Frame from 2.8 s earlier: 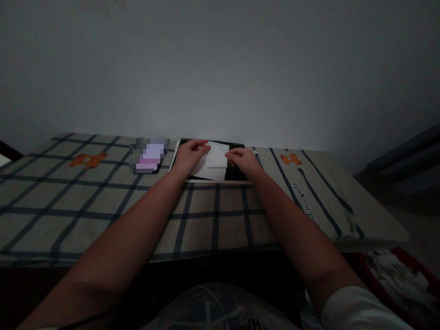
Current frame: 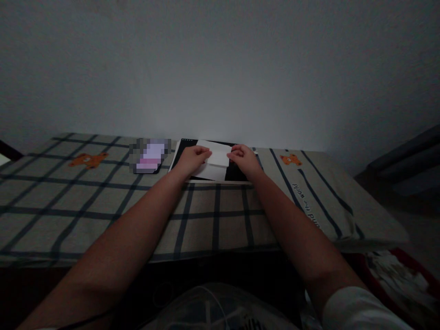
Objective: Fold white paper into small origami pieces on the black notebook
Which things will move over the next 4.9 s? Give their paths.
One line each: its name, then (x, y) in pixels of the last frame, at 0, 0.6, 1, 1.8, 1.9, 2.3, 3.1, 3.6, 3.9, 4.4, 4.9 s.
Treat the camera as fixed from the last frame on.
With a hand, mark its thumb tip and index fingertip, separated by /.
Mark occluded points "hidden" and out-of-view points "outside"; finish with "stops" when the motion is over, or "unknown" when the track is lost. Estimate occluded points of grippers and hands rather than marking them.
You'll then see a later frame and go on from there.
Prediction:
small folded white paper: (219, 159) (215, 160) (215, 161) (215, 164) (216, 164) (218, 163) (219, 165) (219, 165) (218, 166) (218, 168) (222, 167)
left hand: (211, 153)/(211, 155) (208, 151)/(210, 154) (209, 153)/(210, 154) (211, 157)/(212, 155) (211, 157)/(212, 155) (212, 158)/(214, 155) (214, 160)/(217, 156) (214, 161)/(218, 157) (214, 161)/(218, 158) (215, 158)/(217, 159) (219, 162)/(221, 158)
right hand: (227, 155)/(229, 150) (220, 168)/(217, 150) (221, 169)/(216, 155) (224, 169)/(219, 161) (224, 169)/(219, 162) (227, 160)/(223, 161) (230, 160)/(229, 161) (228, 159)/(228, 160) (227, 160)/(225, 160) (223, 163)/(217, 164) (225, 158)/(224, 160)

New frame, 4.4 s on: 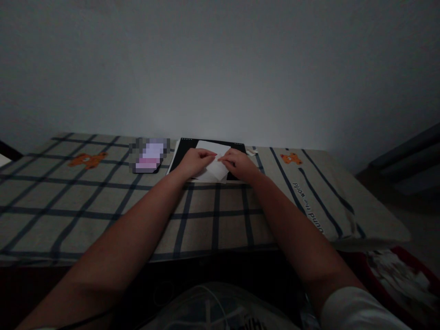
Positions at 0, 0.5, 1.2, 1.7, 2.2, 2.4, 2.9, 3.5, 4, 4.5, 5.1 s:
left hand: (215, 158)/(217, 158) (219, 161)/(221, 158) (218, 162)/(219, 160) (218, 160)/(218, 160) (217, 160)/(217, 161) (217, 160)/(217, 161) (217, 160)/(216, 161) (218, 160)/(217, 162) (219, 164)/(216, 166) (219, 163)/(218, 168) (215, 160)/(214, 163)
right hand: (223, 162)/(217, 164) (225, 158)/(223, 159) (226, 158)/(224, 158) (226, 158)/(227, 156) (225, 159)/(230, 154) (225, 160)/(230, 154) (226, 160)/(229, 155) (226, 159)/(228, 156) (224, 163)/(224, 156) (224, 166)/(221, 158) (227, 158)/(226, 148)

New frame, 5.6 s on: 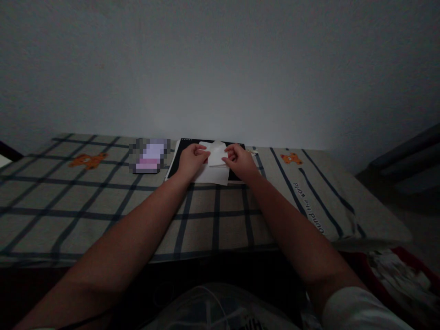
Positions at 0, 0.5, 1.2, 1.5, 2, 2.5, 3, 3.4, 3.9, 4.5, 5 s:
small folded white paper: (217, 155) (222, 159) stops
left hand: (209, 153)/(206, 150) (222, 165)/(226, 165) (223, 175)/(221, 166) (222, 175)/(222, 168) (224, 179)/(225, 169) (230, 191)/(227, 167) (232, 191)/(227, 167) (232, 191)/(227, 167) (233, 190)/(228, 167) (232, 190)/(227, 167) (231, 183)/(221, 163)
right hand: (223, 159)/(225, 153) (231, 159)/(228, 152) (233, 157)/(229, 155) (233, 158)/(231, 159) (234, 156)/(231, 157) (234, 160)/(231, 162) (233, 160)/(231, 162) (233, 161)/(231, 160) (233, 162)/(232, 164) (233, 166)/(229, 164) (232, 167)/(230, 168)

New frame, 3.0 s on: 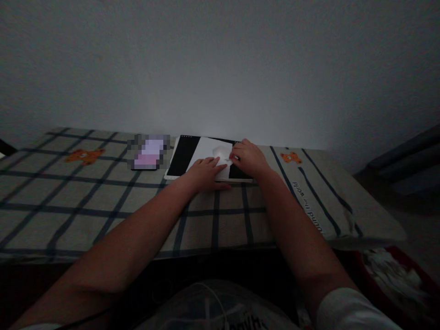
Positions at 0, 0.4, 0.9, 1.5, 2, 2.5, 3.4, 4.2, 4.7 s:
right hand: (233, 158)/(230, 160) (233, 159)/(231, 158) (233, 160)/(232, 162) (233, 164)/(229, 162) (231, 165)/(230, 166) stops

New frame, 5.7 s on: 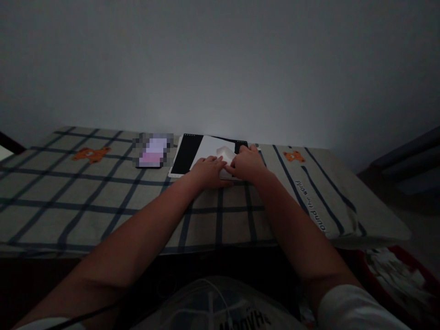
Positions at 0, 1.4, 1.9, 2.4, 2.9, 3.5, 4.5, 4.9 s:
left hand: (233, 185)/(227, 165) (231, 183)/(227, 163) (229, 183)/(227, 163) (227, 182)/(227, 163) (222, 169)/(221, 160) (225, 170)/(225, 162) (224, 158)/(219, 163) (223, 160)/(219, 166)
right hand: (224, 166)/(234, 168) (230, 156)/(224, 152) (227, 160)/(222, 152) (228, 162)/(223, 154) (226, 163)/(222, 154) (229, 159)/(227, 153) (225, 158)/(227, 156) (228, 152)/(228, 156)

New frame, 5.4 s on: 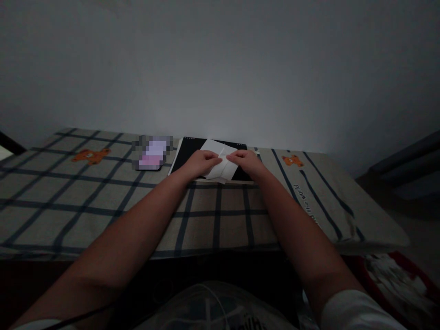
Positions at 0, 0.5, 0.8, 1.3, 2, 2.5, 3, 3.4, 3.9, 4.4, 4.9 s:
small folded white paper: (224, 165) (224, 169) (222, 171) (222, 172) (223, 172) (224, 164) (224, 161) (219, 149) (222, 150) (223, 151) (222, 159)
left hand: (221, 160)/(219, 165) (222, 161)/(221, 165) (222, 158)/(220, 163) (222, 161)/(222, 166) (222, 160)/(223, 164) (223, 161)/(218, 166) (222, 161)/(218, 165) (212, 146)/(211, 148) (219, 153)/(214, 157) (220, 154)/(215, 157) (220, 156)/(221, 149)
right hand: (226, 158)/(227, 161) (227, 156)/(228, 160) (225, 158)/(225, 162) (226, 156)/(226, 160) (227, 153)/(228, 161) (226, 158)/(228, 162) (226, 161)/(228, 163) (230, 149)/(232, 159) (228, 149)/(232, 159) (229, 150)/(230, 152) (225, 159)/(225, 162)

